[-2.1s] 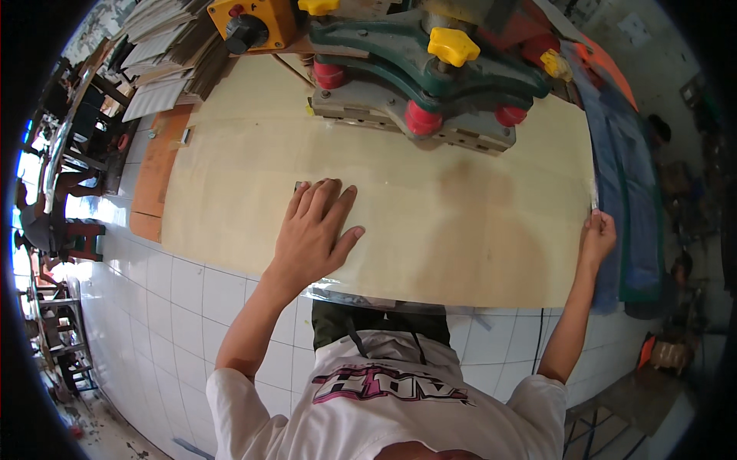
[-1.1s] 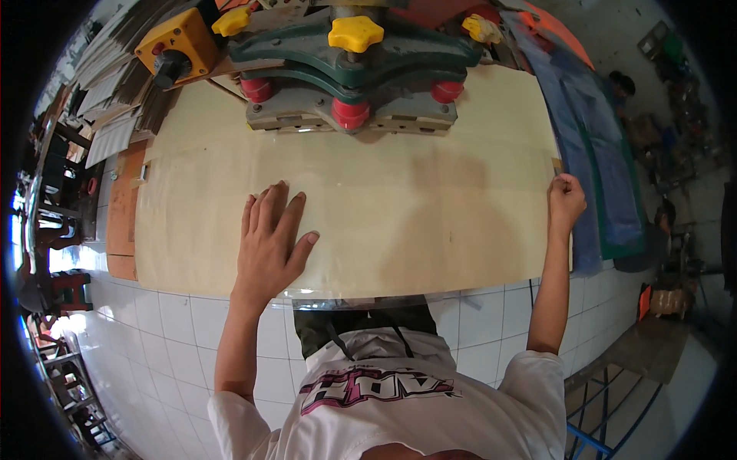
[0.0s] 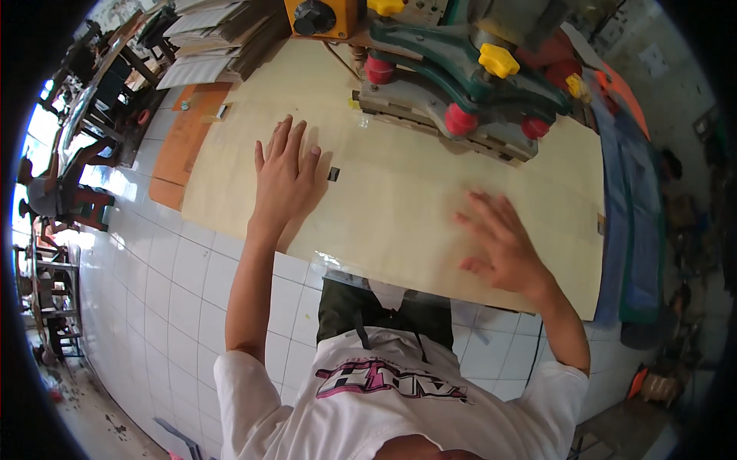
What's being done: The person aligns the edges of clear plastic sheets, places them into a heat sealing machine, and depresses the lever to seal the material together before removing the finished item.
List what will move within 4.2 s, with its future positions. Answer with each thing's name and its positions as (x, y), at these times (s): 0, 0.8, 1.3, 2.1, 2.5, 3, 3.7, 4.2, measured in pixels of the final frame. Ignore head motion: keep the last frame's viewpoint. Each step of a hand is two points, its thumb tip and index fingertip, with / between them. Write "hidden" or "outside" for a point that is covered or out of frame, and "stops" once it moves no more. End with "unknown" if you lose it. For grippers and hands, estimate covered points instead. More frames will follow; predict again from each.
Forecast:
left hand: (311, 152)/(303, 125) (319, 158)/(305, 130) (322, 157)/(307, 132) (321, 157)/(308, 131) (320, 156)/(309, 130) (316, 155)/(307, 130) (316, 153)/(309, 129) (327, 176)/(328, 145)
right hand: (461, 262)/(460, 218) (437, 284)/(428, 244) (439, 284)/(431, 244) (439, 283)/(429, 241) (439, 283)/(430, 240) (439, 282)/(428, 237) (444, 277)/(436, 238) (521, 236)/(531, 204)

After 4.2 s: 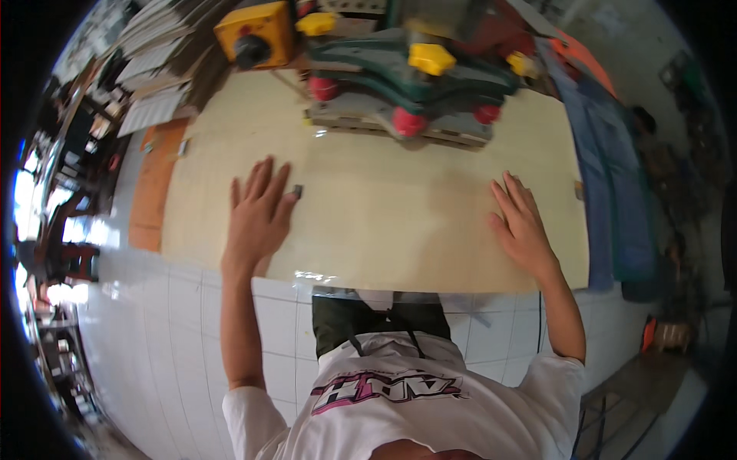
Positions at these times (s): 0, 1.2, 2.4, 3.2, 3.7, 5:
left hand: (288, 196)/(284, 165) (195, 176)/(182, 164) (187, 170)/(176, 156) (180, 176)/(178, 168) (178, 177)/(179, 179) unknown
right hand: (492, 217)/(496, 183) (560, 207)/(567, 191) (580, 206)/(582, 201) (583, 209)/(578, 226) (591, 209)/(578, 227) (592, 209)/(579, 227)

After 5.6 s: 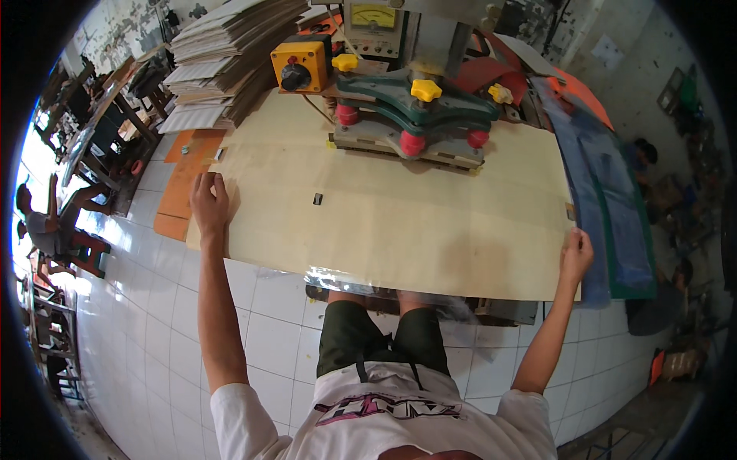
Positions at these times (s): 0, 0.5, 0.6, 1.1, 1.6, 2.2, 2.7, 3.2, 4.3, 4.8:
clear plastic sheet: (400, 232) (400, 232) (400, 232) (401, 238) (388, 237) (393, 233) (396, 237) (396, 238) (382, 234) (402, 243)
left hand: (217, 174)/(217, 177) (218, 175)/(217, 178) (219, 176)/(218, 179) (226, 178)/(225, 179) (224, 180)/(223, 180) (224, 181)/(223, 181) (225, 181)/(224, 181) (225, 181)/(224, 181) (225, 180)/(224, 180) (332, 191)/(330, 154)
right hand: (578, 229)/(573, 232) (570, 228)/(572, 226) (569, 229)/(571, 225) (561, 216)/(566, 212) (502, 262)/(499, 257) (594, 332)/(597, 326) (565, 229)/(579, 217) (464, 225)/(472, 199) (466, 210)/(469, 207) (505, 225)/(507, 223)

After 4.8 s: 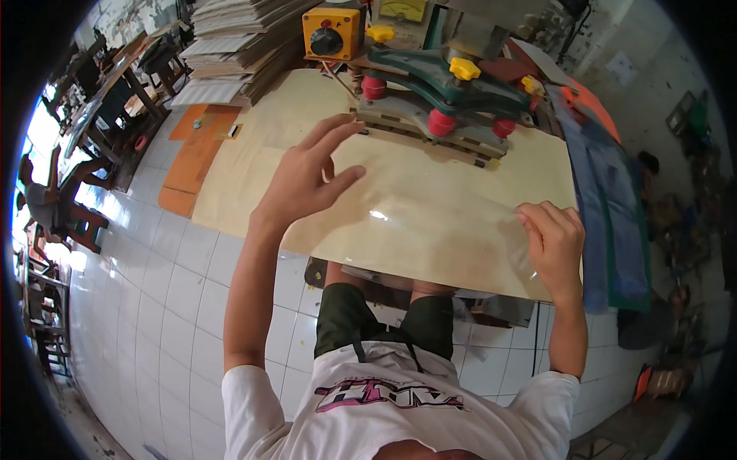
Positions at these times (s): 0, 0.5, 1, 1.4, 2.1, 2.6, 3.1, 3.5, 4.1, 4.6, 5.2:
clear plastic sheet: (420, 228) (449, 236) (451, 239) (448, 241) (451, 311) (440, 245) (436, 248) (438, 258) (429, 257) (403, 222) (399, 228)
left hand: (356, 168)/(357, 130) (385, 172)/(370, 186) (387, 176)/(371, 193) (388, 177)/(372, 196) (363, 311)/(337, 307) (383, 218)/(380, 175) (363, 211)/(366, 203) (378, 197)/(383, 192) (308, 208)/(278, 194) (307, 146)/(305, 147) (329, 159)/(322, 138)
right hand: (525, 217)/(526, 215) (546, 222)/(542, 240) (559, 224)/(551, 247) (560, 226)/(555, 249) (583, 318)/(571, 319) (501, 202)/(500, 218) (492, 207)/(493, 211) (446, 232)/(452, 202) (565, 251)/(563, 250) (508, 199)/(514, 203) (539, 206)/(542, 210)

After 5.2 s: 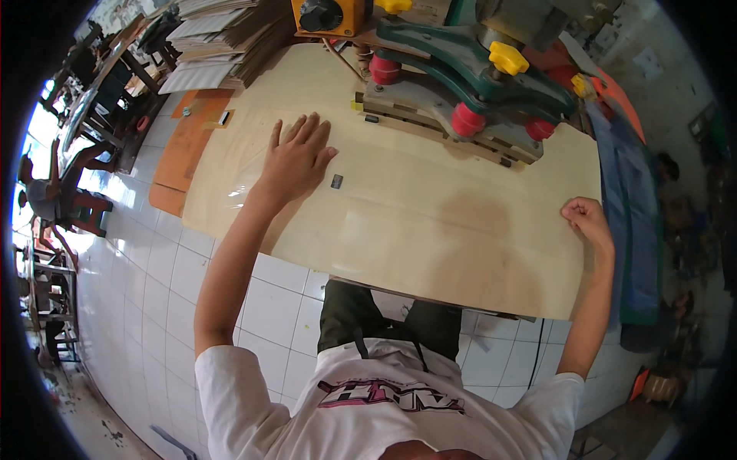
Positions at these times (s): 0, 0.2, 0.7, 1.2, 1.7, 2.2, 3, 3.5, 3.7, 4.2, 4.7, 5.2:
clear plastic sheet: (409, 224) (406, 214) (414, 214) (417, 207) (416, 203) (411, 210) (414, 206) (415, 203) (410, 203) (401, 203) (401, 203) (408, 201)
left hand: (330, 149)/(323, 123) (333, 127)/(325, 102) (247, 119)/(255, 97) (326, 130)/(326, 105) (338, 116)/(329, 93) (339, 117)/(324, 91) (322, 121)/(321, 104) (340, 108)/(340, 99) (341, 105)/(339, 94) (346, 108)/(340, 89) (350, 111)/(341, 91) (352, 111)/(343, 89)
right hand: (562, 210)/(564, 214) (562, 201)/(564, 204) (589, 217)/(589, 210) (552, 196)/(561, 172) (518, 189)/(533, 169) (526, 192)/(541, 172) (532, 185)/(546, 163) (405, 229)/(399, 182) (364, 213)/(358, 168) (365, 219)/(354, 176) (363, 220)/(356, 176) (399, 206)/(408, 161)

